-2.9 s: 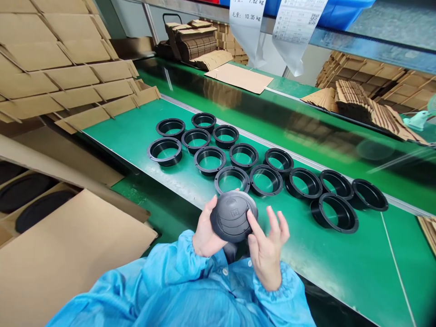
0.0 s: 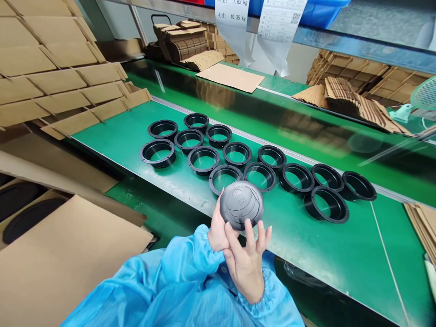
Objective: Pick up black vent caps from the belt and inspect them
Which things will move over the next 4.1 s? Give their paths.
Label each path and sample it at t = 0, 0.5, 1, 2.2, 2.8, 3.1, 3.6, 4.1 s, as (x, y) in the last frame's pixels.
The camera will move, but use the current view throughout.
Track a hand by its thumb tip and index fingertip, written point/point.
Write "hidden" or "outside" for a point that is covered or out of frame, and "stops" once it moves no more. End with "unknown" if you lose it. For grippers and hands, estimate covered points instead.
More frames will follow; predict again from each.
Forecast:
round black louvered vent cap: (242, 205) (242, 209) (246, 225) (247, 228) (247, 229) (246, 223) (271, 227) (314, 205)
left hand: (229, 193)/(241, 189) (231, 195)/(242, 189) (238, 200)/(255, 208) (242, 204)/(258, 215) (242, 206)/(256, 216) (238, 203)/(250, 206) (268, 201)/(278, 210) (268, 204)/(269, 205)
right hand: (226, 249)/(226, 229) (239, 250)/(241, 230) (272, 238)/(266, 219) (280, 227)/(260, 216) (276, 227)/(257, 212) (261, 251)/(253, 219) (259, 250)/(288, 205) (303, 210)/(329, 197)

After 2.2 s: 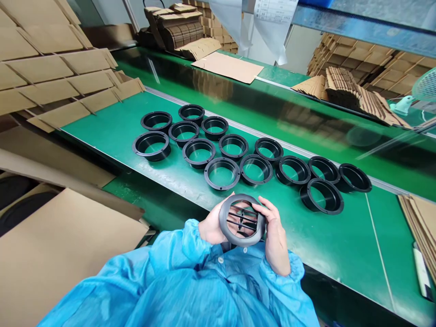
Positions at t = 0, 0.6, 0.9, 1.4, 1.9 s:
round black louvered vent cap: (242, 220) (242, 220) (240, 215) (266, 218) (310, 197)
left hand: (238, 196)/(253, 207) (238, 198)/(251, 208) (233, 196)/(246, 198) (263, 193)/(273, 202) (263, 196)/(265, 197)
right hand: (274, 218)/(255, 207) (270, 218)/(252, 204) (255, 242)/(247, 211) (253, 240)/(283, 196) (298, 202)/(324, 189)

